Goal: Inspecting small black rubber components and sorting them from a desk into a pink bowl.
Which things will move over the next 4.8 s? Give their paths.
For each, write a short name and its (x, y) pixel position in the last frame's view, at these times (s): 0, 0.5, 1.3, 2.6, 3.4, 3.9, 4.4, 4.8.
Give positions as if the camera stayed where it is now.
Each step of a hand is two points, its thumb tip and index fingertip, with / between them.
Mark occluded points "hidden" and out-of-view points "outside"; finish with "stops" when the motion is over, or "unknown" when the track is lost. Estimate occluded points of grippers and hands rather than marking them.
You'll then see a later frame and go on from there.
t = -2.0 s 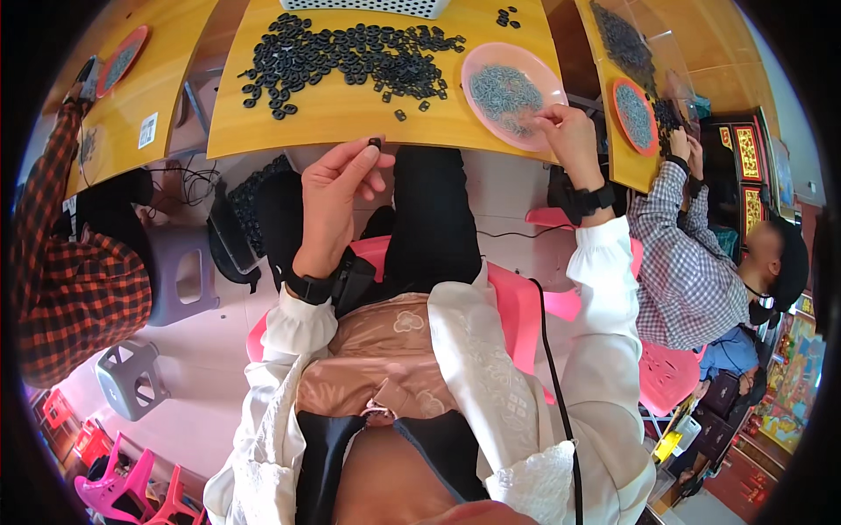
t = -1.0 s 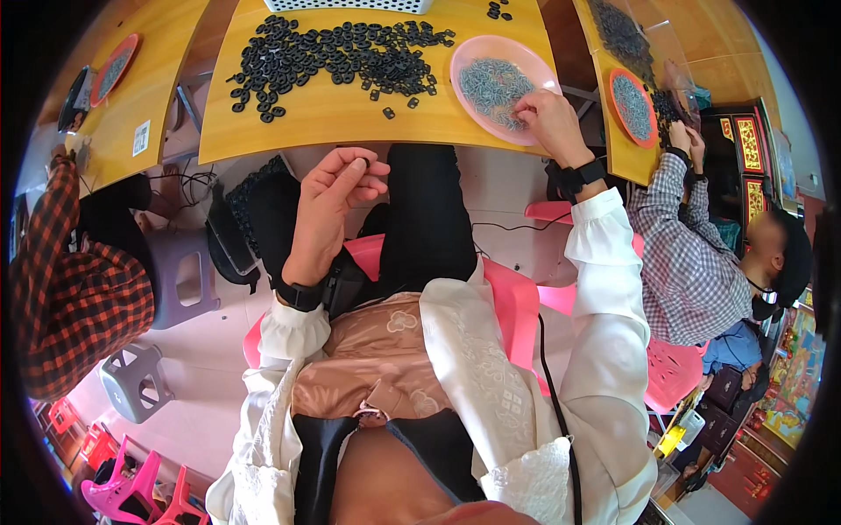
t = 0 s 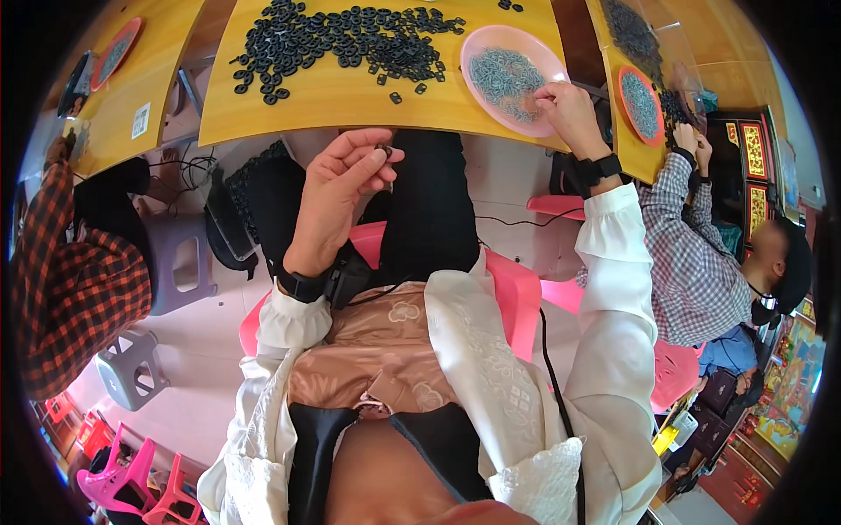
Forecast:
small black square part: (386, 151) (385, 154) (374, 153) (382, 161) (365, 152) (349, 156) (344, 159) (331, 159)
tiny metal spring: hidden hidden (380, 166) (383, 169) (370, 159) (356, 162) (348, 160) (331, 161)
left hand: (377, 162)/(386, 148) (370, 166)/(381, 156) (358, 169)/(366, 158) (370, 174)/(376, 165) (352, 168)/(362, 162) (339, 171)/(348, 166) (334, 170)/(341, 166) (325, 174)/(333, 168)
right hand: (543, 112)/(542, 105) (528, 107)/(532, 106) (392, 182)/(396, 172) (391, 181)/(400, 175) (380, 172)/(384, 169) (367, 176)/(371, 171) (357, 172)/(361, 168) (341, 168)/(344, 169)

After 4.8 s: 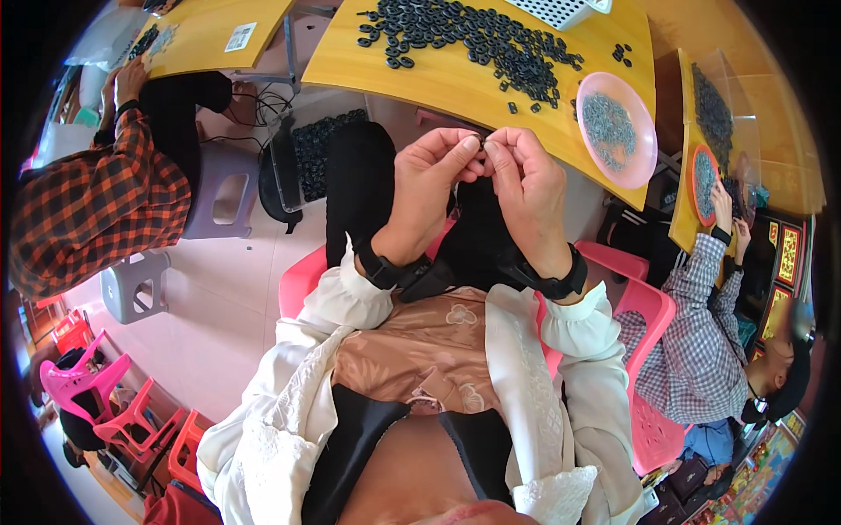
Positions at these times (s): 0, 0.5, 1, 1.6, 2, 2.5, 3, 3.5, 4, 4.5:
small black square part: (481, 140) (381, 103) (360, 105) (398, 117) (395, 115) (409, 120) (417, 125) (412, 124) (438, 144) (445, 157)
black oval part: (406, 62) (406, 62) (406, 62) (454, 86) (451, 95) (447, 109) (444, 114) (439, 117) (457, 138) (458, 153)
left hand: (470, 151)/(476, 149) (371, 117)/(380, 112) (350, 120)/(359, 116) (385, 132)/(395, 130) (383, 129)/(392, 127) (396, 133)/(402, 129) (406, 137)/(410, 133) (410, 139)/(411, 133) (435, 160)/(446, 141) (443, 177)/(456, 154)
right hand: (493, 152)/(492, 154) (442, 99)/(434, 81) (458, 108)/(442, 86) (455, 97)/(455, 83) (453, 97)/(453, 88) (441, 121)/(432, 111) (437, 126)/(429, 114) (431, 130)/(425, 117) (456, 146)/(454, 130) (461, 164)/(470, 142)

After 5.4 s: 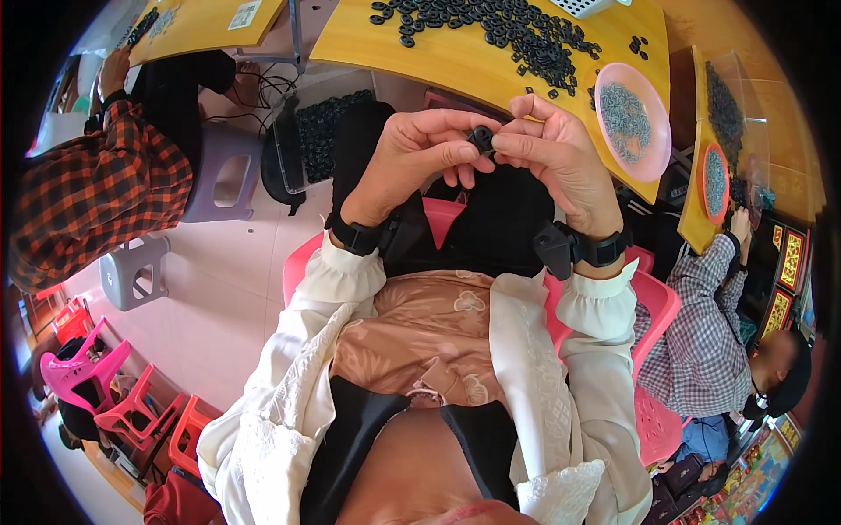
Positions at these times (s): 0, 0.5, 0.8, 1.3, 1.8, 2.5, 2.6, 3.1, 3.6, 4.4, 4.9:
small black square part: (478, 139) (479, 135) (476, 137) (467, 112) hidden hidden hidden hidden hidden hidden hidden
black oval part: (482, 138) (483, 134) (479, 135) (470, 111) hidden hidden hidden hidden hidden hidden hidden
small black square part: (530, 89) (530, 89) (530, 89) (530, 89) (530, 89) (562, 115) (553, 119) (539, 119) (546, 127) (538, 130) (533, 139)
left hand: (473, 158)/(490, 137) (477, 153)/(487, 132) (476, 153)/(486, 130) (466, 124)/(488, 115) (334, 104)/(328, 101) (506, 124)/(513, 123) (518, 128)/(528, 134) (511, 128)/(520, 129) (518, 136)/(526, 134) (515, 137)/(523, 126) (511, 149)/(523, 137)
right hand: (502, 150)/(509, 123) (504, 145)/(523, 133) (500, 148)/(534, 144) (492, 128)/(510, 124) (552, 135)/(555, 125) (552, 130)/(554, 124) (548, 142)/(547, 133) (636, 150)/(639, 149) (644, 143)/(645, 149) (646, 148)/(647, 152) (557, 162)/(555, 146)

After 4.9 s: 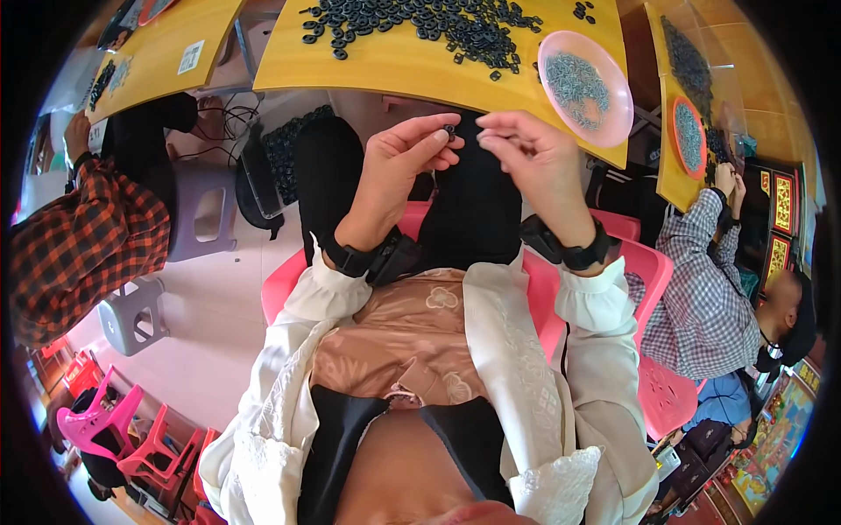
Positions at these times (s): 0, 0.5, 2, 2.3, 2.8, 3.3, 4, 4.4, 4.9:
small black square part: (449, 131) (454, 136) (281, 100) (276, 99) (293, 104) (338, 111) (339, 110) (336, 108) (346, 116)
black oval part: (340, 54) (340, 54) (345, 53) (384, 62) (406, 60) (389, 85) (385, 92) (378, 97) (387, 106)
tiny metal spring: (478, 135) (459, 140) hidden hidden hidden hidden hidden hidden hidden
left hand: (440, 145)/(453, 130) (445, 149)/(456, 133) (277, 116)/(281, 97) (274, 116)/(279, 97) (289, 119)/(295, 101) (333, 126)/(340, 110) (338, 126)/(341, 110) (339, 124)/(338, 112) (352, 134)/(354, 107)
right hand: (490, 148)/(486, 133) (470, 149)/(468, 125) (363, 79)/(337, 59) (393, 88)/(369, 69) (387, 78)/(389, 71) (371, 97)/(368, 109) (368, 104)/(369, 119) (358, 114)/(356, 118) (368, 118)/(366, 126)

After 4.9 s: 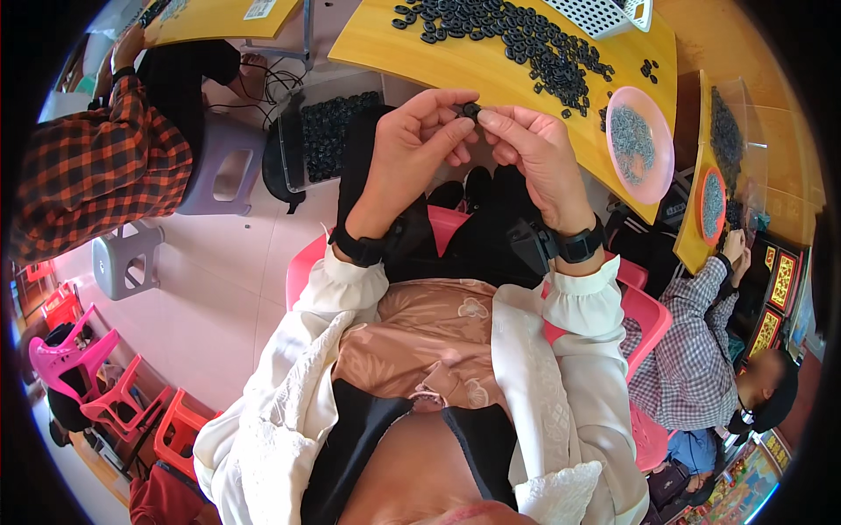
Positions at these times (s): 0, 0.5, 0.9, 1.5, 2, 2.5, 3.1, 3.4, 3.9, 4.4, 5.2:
small black square part: (465, 114) (471, 120) (474, 124) (487, 136) (492, 141) (486, 132) hidden hidden hidden hidden hidden
black oval part: (469, 112) (474, 118) (477, 123) (489, 135) (495, 140) (488, 130) hidden hidden hidden hidden hidden
black oval part: hidden hidden hidden hidden hidden hidden hidden hidden (516, 51) (500, 76) (465, 105)
left hand: (465, 132)/(471, 107) (471, 141)/(479, 116) (477, 146)/(485, 122) (484, 157)/(498, 135) (491, 158)/(504, 143) (481, 143)/(496, 119) (340, 88)/(375, 97) (329, 87)/(363, 98) (375, 84)/(398, 98) (386, 88)/(404, 102) (458, 127)/(463, 112)
right hand: (487, 124)/(477, 129) (491, 129)/(481, 135) (492, 133)/(481, 142) (507, 144)/(493, 155) (510, 151)/(492, 165) (505, 144)/(490, 155) (426, 93)/(416, 94) (508, 107)/(510, 92) (534, 92)/(529, 69) (515, 93)/(519, 79) (476, 124)/(482, 122)

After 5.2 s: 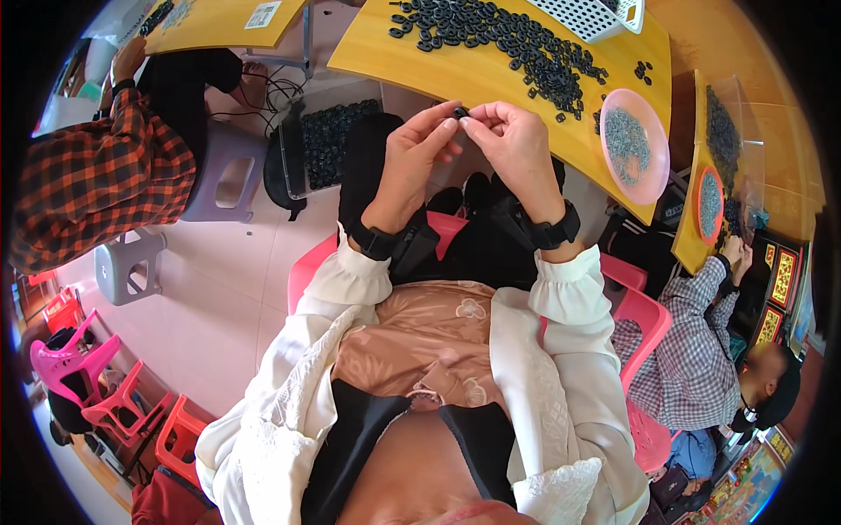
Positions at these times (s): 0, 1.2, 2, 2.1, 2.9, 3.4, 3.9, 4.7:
black oval part: (460, 113) (467, 76) (466, 62) stops
small black square part: hidden (550, 120) (574, 137) (576, 141) (556, 151) (549, 148) (551, 146) (556, 162)
left hand: (452, 134)/(457, 119) (484, 90)/(477, 75) (558, 142)/(560, 139) (560, 144)/(564, 142) (548, 159)/(555, 159) (540, 153)/(548, 153) (543, 153)/(550, 152) (548, 171)/(555, 162)
right hand: (470, 130)/(476, 129) (539, 146)/(548, 133) (587, 156)/(589, 154) (586, 163)/(589, 159) (642, 176)/(641, 178) (641, 176)/(639, 178) (638, 177)/(638, 178) (588, 178)/(582, 168)

